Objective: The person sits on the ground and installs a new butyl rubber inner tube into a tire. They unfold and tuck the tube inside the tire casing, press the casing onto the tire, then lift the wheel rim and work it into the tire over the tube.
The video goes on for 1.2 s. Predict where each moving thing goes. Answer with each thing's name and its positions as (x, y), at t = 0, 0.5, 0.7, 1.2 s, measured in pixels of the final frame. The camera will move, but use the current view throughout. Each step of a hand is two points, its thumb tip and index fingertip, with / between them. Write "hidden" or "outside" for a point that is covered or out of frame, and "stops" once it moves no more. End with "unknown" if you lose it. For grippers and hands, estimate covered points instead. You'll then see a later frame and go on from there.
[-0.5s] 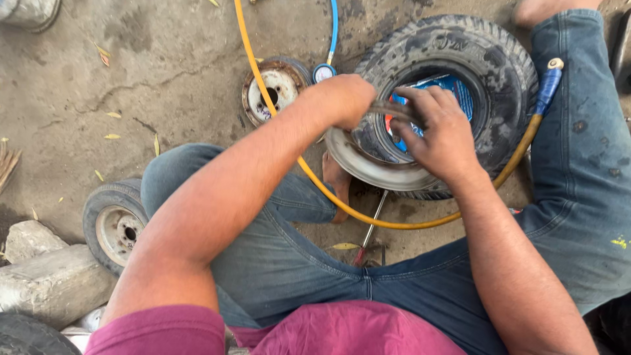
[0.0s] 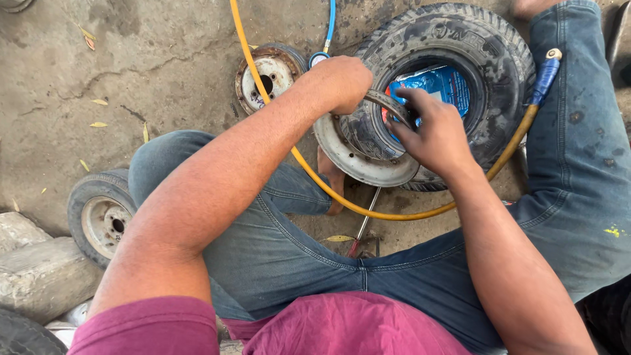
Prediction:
gray metal wheel rim ring: (371, 138) (405, 136) (399, 131) (397, 128)
left hand: (342, 99)/(348, 97) (369, 99)/(374, 97) (355, 101)/(351, 101) (357, 101)/(359, 93)
right hand: (391, 126)/(398, 98) (451, 155)/(462, 127) (448, 142)/(456, 127) (443, 139)/(450, 122)

